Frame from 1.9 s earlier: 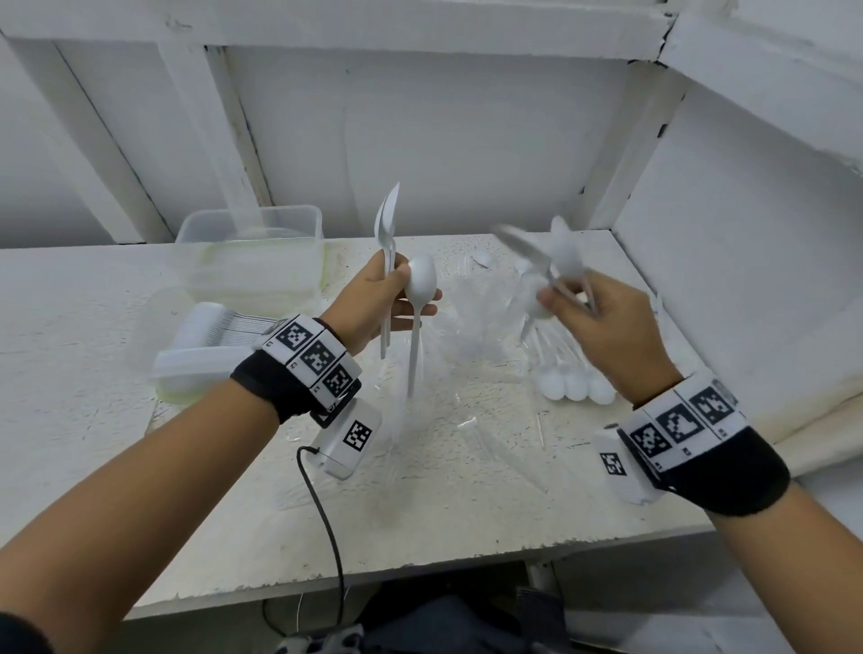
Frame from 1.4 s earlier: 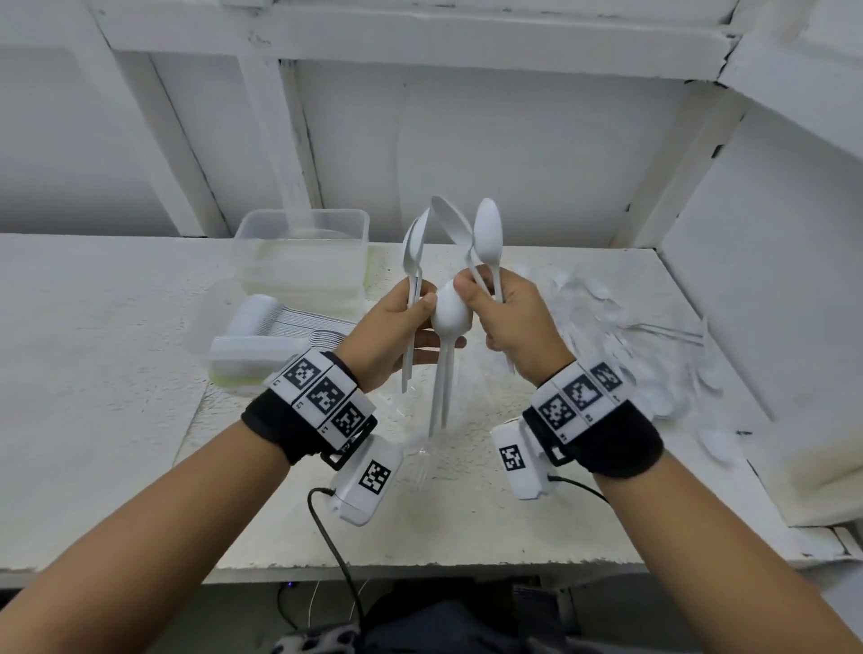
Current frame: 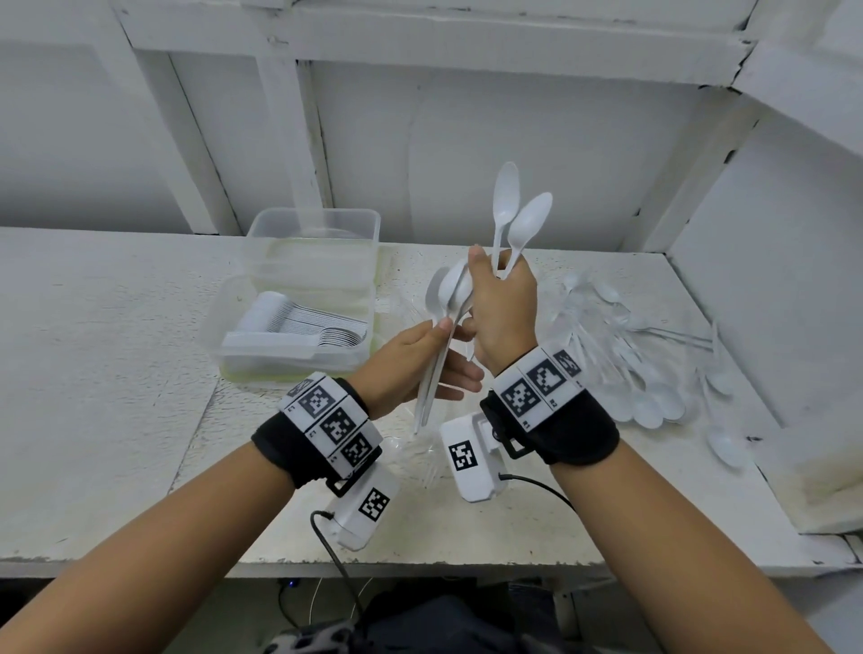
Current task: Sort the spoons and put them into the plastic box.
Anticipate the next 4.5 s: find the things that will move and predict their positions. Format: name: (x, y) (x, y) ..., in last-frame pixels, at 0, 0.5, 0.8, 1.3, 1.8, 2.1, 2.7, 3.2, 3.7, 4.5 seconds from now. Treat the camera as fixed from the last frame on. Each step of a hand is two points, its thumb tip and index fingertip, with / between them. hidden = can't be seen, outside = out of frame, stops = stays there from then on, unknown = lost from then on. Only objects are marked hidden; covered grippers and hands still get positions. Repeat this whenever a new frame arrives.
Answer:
stack of white plastic spoons: (440, 341) (422, 343) (419, 345) (420, 351) (400, 326) (408, 333) (404, 335) (398, 346) (401, 357) (409, 339)
pair of white plastic spoons: (504, 256) (478, 263) (464, 263) (468, 265) (468, 294) (447, 310) (422, 346) (414, 343) hidden hidden
left hand: (452, 314)/(476, 338) (437, 314)/(457, 337) (451, 330)/(446, 359) (450, 333)/(444, 354) (416, 302)/(427, 322) (425, 311)/(434, 321) (423, 320)/(432, 330) (406, 344)/(427, 340) (440, 354)/(425, 363) (393, 355)/(382, 362)
right hand: (477, 244)/(477, 261) (447, 253)/(468, 278) (448, 247)/(453, 283) (439, 269)/(447, 284) (463, 290)/(463, 303) (448, 309)/(452, 327) (425, 317)/(424, 330) (440, 308)/(445, 309) (441, 307)/(435, 291) (446, 321)/(428, 305)

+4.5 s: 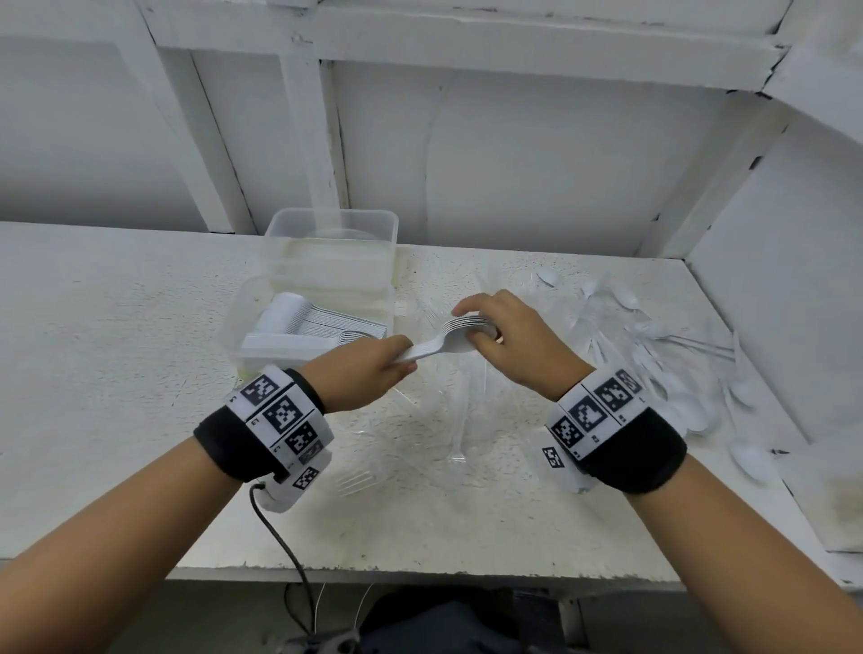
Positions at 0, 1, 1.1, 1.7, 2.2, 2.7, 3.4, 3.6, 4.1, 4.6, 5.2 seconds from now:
stack of white plastic spoons: (434, 345) (330, 298) (311, 295) (296, 328) (302, 331) (324, 333) stops
bunch of white plastic spoons: hidden hidden hidden hidden hidden hidden hidden hidden (570, 334) (529, 327) (585, 345)
few white plastic spoons: hidden hidden hidden hidden hidden hidden hidden hidden (664, 389) (647, 377) (672, 319)
left hand: (415, 361)/(404, 367) (224, 284)/(227, 282) (219, 299)/(217, 298) (234, 311)/(241, 311) (232, 309)/(237, 309) (316, 259)/(328, 257) (580, 390)/(574, 395) (588, 391)/(581, 394) (578, 340)/(579, 362) (532, 333)/(534, 356) (603, 350)/(596, 373)
right hand: (470, 327)/(451, 311) (361, 304)/(363, 295) (342, 300)/(341, 291) (323, 331)/(319, 322) (325, 310)/(329, 320) (448, 267)/(434, 275) (618, 424)/(614, 402) (612, 420)/(611, 419) (649, 320)/(626, 320) (616, 388)/(626, 384) (680, 300)/(637, 308)

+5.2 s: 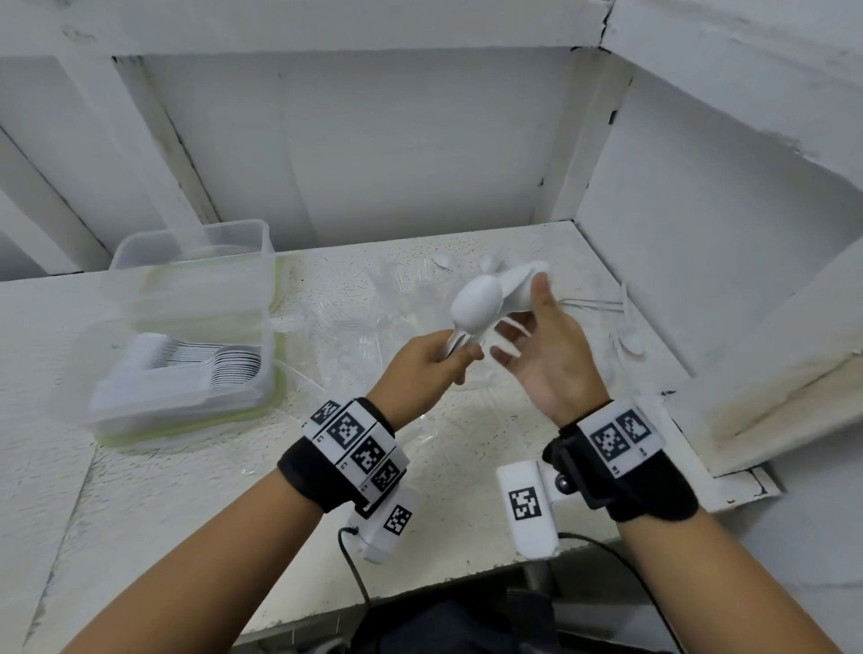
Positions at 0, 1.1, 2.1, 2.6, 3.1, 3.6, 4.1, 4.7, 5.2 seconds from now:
bunch of white plastic spoons: (461, 334) (427, 330) (564, 403) (562, 381) (346, 272) (304, 295) (299, 313) (307, 338) (306, 350)
few white plastic spoons: (520, 299) (577, 280) (561, 254) (572, 265) (553, 378) (501, 316) (363, 284) (352, 282) (354, 283)
left hand: (477, 337)/(477, 361) (436, 340)/(440, 365) (545, 395)/(539, 393) (538, 366)/(521, 379) (369, 287)/(370, 300) (325, 302)/(328, 318) (322, 311)/(321, 335) (300, 338)/(314, 355) (304, 354)/(309, 365)
right hand: (531, 276)/(502, 288) (579, 275)/(581, 302) (555, 274)/(555, 256) (574, 294)/(583, 308) (588, 383)/(583, 387) (501, 331)/(534, 354) (348, 291)/(373, 328) (336, 296)/(356, 322) (326, 288)/(343, 307)

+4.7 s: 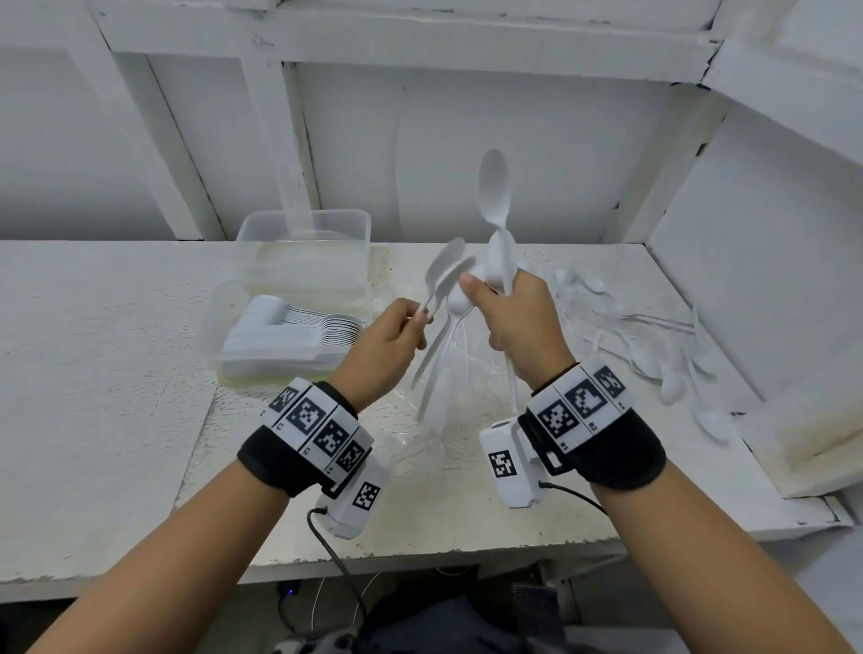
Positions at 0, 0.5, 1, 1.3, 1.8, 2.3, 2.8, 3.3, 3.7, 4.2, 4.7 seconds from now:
bunch of white plastic spoons: (429, 307) (427, 317) (420, 322) (420, 319) (409, 326) (414, 352) (417, 345) (421, 346) (422, 352) (400, 329) (393, 329)
few white plastic spoons: (500, 256) (497, 259) (487, 261) (488, 266) (469, 272) (470, 271) (467, 274) (466, 271) (461, 272) (448, 305) (436, 329)
left hand: (423, 307)/(432, 323) (424, 321)/(426, 332) (422, 329)/(419, 350) (422, 328)/(426, 334) (423, 325)/(424, 341) (431, 333)/(433, 366) (425, 325)/(434, 352) (422, 329)/(449, 349) (429, 329)/(445, 353) (404, 312)/(419, 322) (409, 314)/(417, 326)
right hand: (464, 273)/(479, 296) (453, 266)/(464, 285) (448, 263)/(448, 294) (447, 266)/(447, 283) (441, 281)/(443, 271) (444, 286)/(441, 282) (454, 298)/(453, 308) (452, 293)/(462, 308) (441, 294)/(443, 301) (451, 307)/(451, 312) (430, 322)/(432, 333)

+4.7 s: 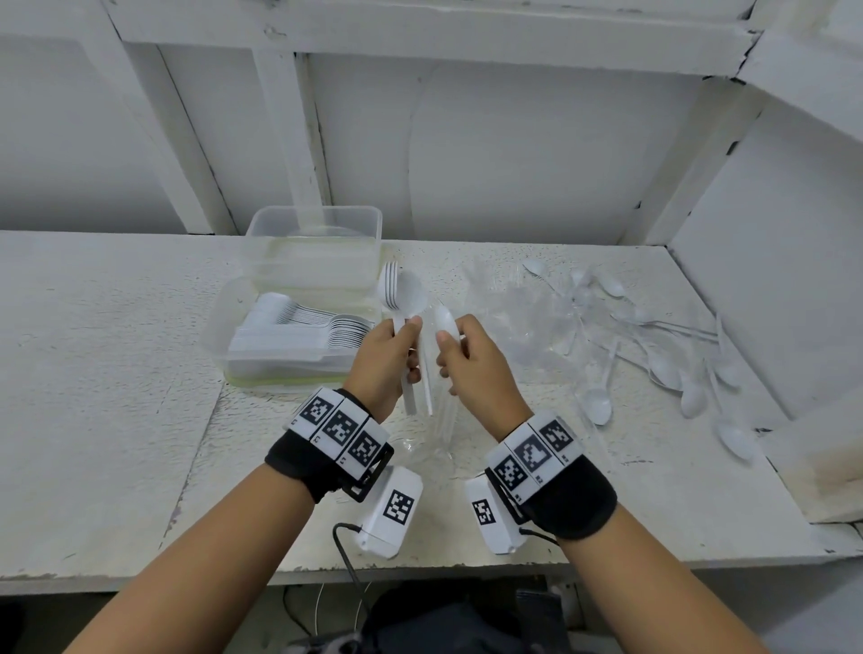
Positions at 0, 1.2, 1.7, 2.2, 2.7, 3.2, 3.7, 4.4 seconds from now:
bunch of white plastic spoons: (402, 333) (416, 352) (420, 355) (425, 366) (417, 367) (396, 346) (357, 341) (292, 266)
left hand: (419, 318)/(426, 331) (426, 330)/(441, 358) (430, 324)/(446, 353) (433, 326)/(444, 371) (440, 360)/(425, 382) (393, 359)/(373, 372) (361, 344)/(355, 343) (301, 325)/(308, 318)
right hand: (441, 327)/(442, 338) (455, 308)/(447, 309) (451, 317)/(454, 306) (443, 316)/(437, 301) (442, 321)/(443, 311) (432, 315)/(443, 308) (372, 345)/(367, 334) (312, 276)/(312, 264)

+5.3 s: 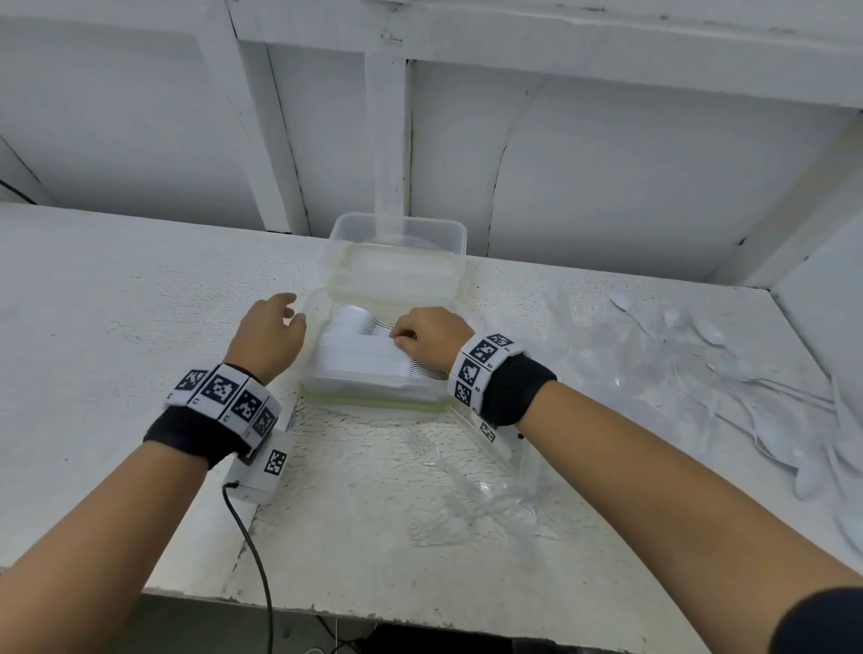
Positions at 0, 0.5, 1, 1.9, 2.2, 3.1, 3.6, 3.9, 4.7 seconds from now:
white plastic spoon: (709, 426) (709, 426) (713, 429) (718, 435) (720, 392) (667, 342) (762, 440) (752, 456) (710, 326)
white plastic spoon: hidden hidden hidden (774, 438) (763, 433) (811, 421) outside outside (768, 460)
left hand: (300, 314)/(293, 295) (303, 313)/(301, 304) (522, 379)/(514, 370) (716, 475)/(700, 460) (737, 360)/(719, 375) (691, 359)/(678, 344) (752, 428)/(756, 424) (747, 435)/(749, 416) (705, 335)/(720, 340)
right hand: (400, 334)/(392, 339) (409, 331)/(414, 341) (595, 380)/(576, 372) (781, 450)/(780, 427) (764, 444)/(764, 424) (821, 396)/(814, 420) (841, 328)/outside outside (789, 465)/(765, 456)

